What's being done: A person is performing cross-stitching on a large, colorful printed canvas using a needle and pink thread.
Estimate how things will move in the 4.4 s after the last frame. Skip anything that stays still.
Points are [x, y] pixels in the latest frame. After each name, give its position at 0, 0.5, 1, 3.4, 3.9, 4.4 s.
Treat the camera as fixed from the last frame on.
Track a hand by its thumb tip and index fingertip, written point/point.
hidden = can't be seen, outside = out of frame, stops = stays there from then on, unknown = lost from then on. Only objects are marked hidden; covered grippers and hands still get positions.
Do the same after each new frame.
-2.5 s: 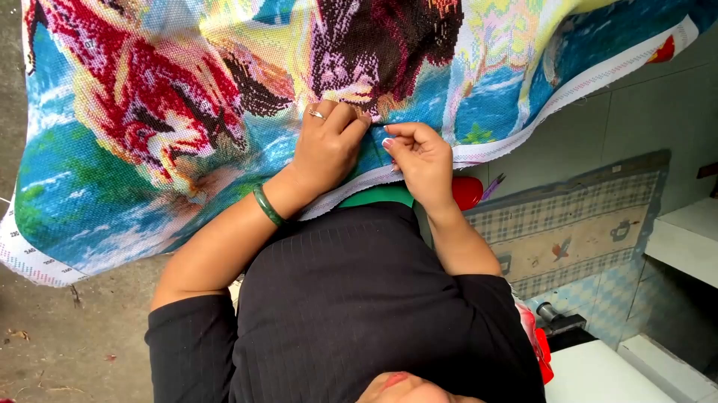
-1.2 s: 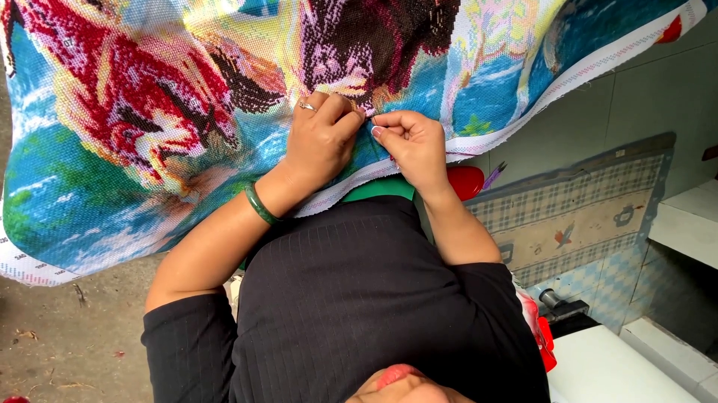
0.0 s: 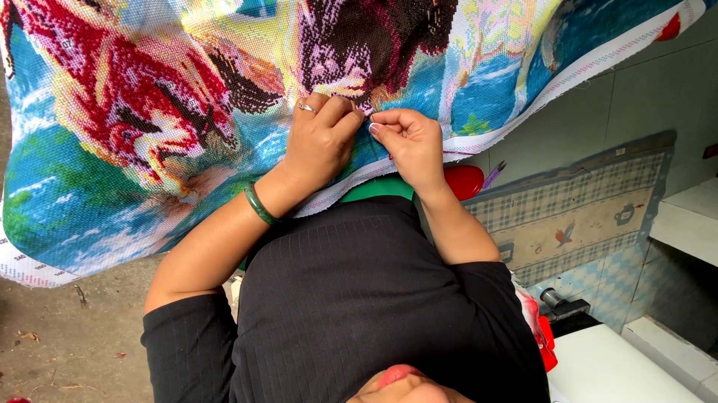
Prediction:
sewing needle: [368, 119] [368, 119] [368, 118] hidden [567, 97] [379, 100]
pink thread: [381, 134] [381, 135] [379, 116] hidden [464, 111] [486, 106]
right hand: [375, 125]/[375, 115] [374, 126]/[373, 116] [369, 120]/[391, 112] unknown

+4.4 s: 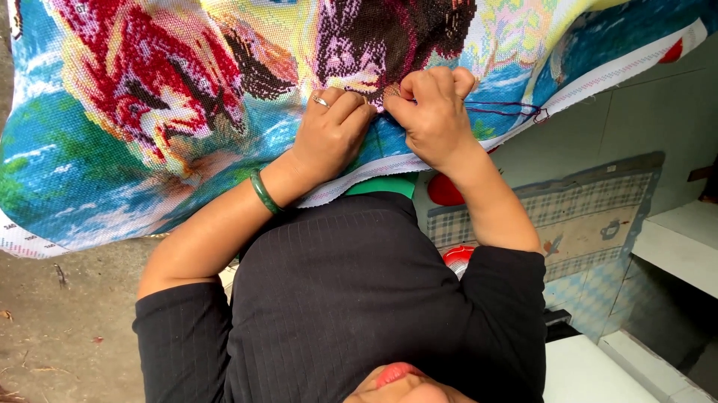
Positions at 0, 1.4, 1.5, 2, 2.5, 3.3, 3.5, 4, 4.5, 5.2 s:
sewing needle: [393, 94] [376, 106] [373, 104] [377, 103] [377, 104] [383, 114] [385, 113] [378, 109] stops
pink thread: [499, 109] [502, 110] [504, 111] [528, 114] [529, 113] [498, 112] stops
left hand: [367, 107]/[367, 112] [368, 109]/[369, 110] [371, 110]/[370, 109] [371, 112]/[372, 108] [369, 112]/[371, 110] [378, 116]/[374, 111] [373, 114]/[373, 115] [371, 111]/[370, 116] [369, 109]/[372, 108] [370, 117]/[372, 111]
right hand: [424, 97]/[397, 104] [398, 90]/[399, 107] [390, 90]/[393, 101] [381, 90]/[380, 102] [380, 92]/[380, 105] [413, 104]/[397, 112] [401, 100]/[393, 113] [397, 99]/[389, 106] [392, 95]/[386, 103] [380, 102]/[383, 99]

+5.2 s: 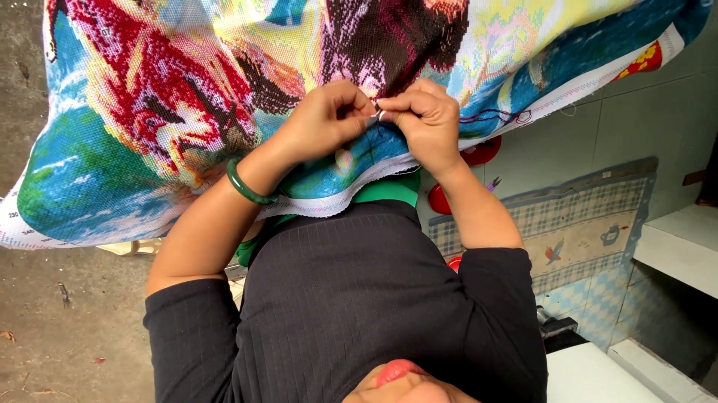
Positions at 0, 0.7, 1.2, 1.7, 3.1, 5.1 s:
sewing needle: [377, 112] hidden hidden [637, 113] [377, 115] [482, 139]
pink thread: [489, 116] [416, 137] [453, 120] [486, 104] [478, 103] [443, 113]
left hand: [369, 123]/[371, 118] [362, 120]/[353, 99] [362, 118]/[359, 94] [362, 118]/[358, 95] [355, 126]/[362, 96] [362, 120]/[367, 81]
right hand: [378, 109]/[381, 106] [523, 219]/[538, 236] unknown

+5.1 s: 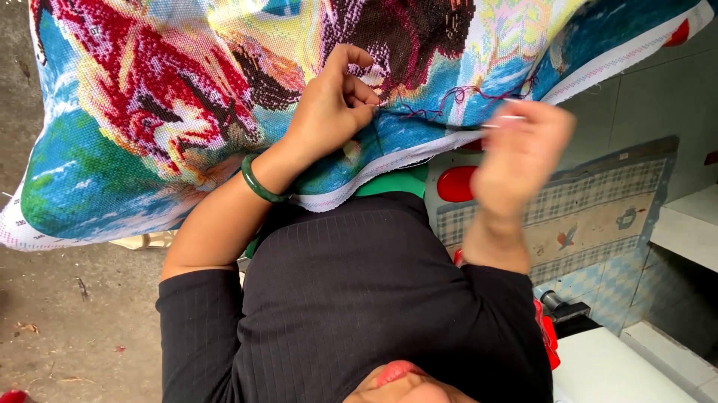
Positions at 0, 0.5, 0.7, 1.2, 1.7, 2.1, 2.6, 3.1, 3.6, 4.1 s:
sewing needle: [494, 125] [435, 131] [416, 133] [374, 137] [384, 113] stops
pink thread: [451, 98] [420, 135] [410, 148] [387, 174] stops
left hand: [364, 109]/[369, 66] [371, 103]/[374, 66] [374, 102]/[375, 68] [373, 102]/[369, 71] [370, 100]/[368, 72] [370, 101]/[368, 73] [375, 108]/[378, 86] [372, 117]/[379, 81] [373, 113]/[390, 94] [374, 114]/[391, 95]

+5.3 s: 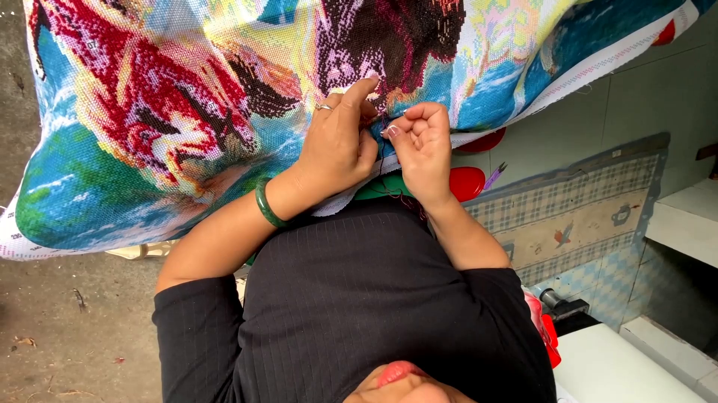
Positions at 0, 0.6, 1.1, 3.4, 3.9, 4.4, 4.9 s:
sewing needle: [386, 125] [382, 118] [389, 119] [450, 132] [376, 128] [377, 123] [377, 122]
pink thread: [384, 179] [384, 180] [384, 180] [441, 100] stops
left hand: [361, 131]/[373, 80] [366, 129]/[379, 88] [371, 126]/[383, 87] [361, 123]/[374, 124] [367, 121]/[362, 104] stops
right hand: [392, 125]/[409, 113] [387, 123]/[407, 111] [395, 119]/[406, 110] [461, 142]/[461, 140] [382, 130]/[380, 127] [383, 128]/[381, 120] [383, 127]/[380, 119]

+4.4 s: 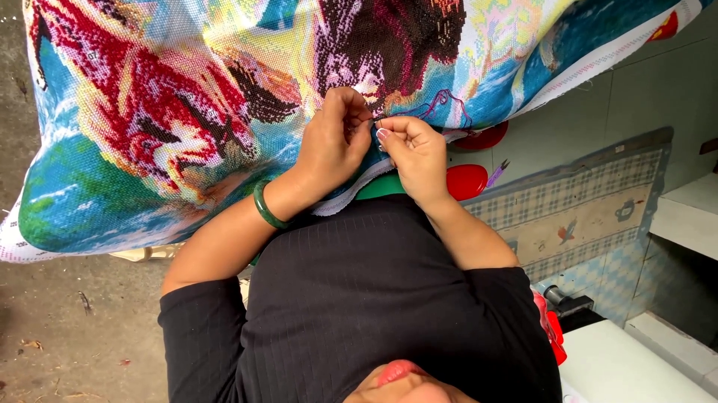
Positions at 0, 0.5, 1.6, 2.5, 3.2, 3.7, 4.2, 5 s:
left hand: [364, 123]/[362, 107] [363, 123]/[363, 111] [360, 116]/[364, 110] [370, 122]/[369, 121] [371, 125]/[365, 132] [374, 129]/[369, 135] [375, 133]/[371, 138] [382, 136]/[375, 140]

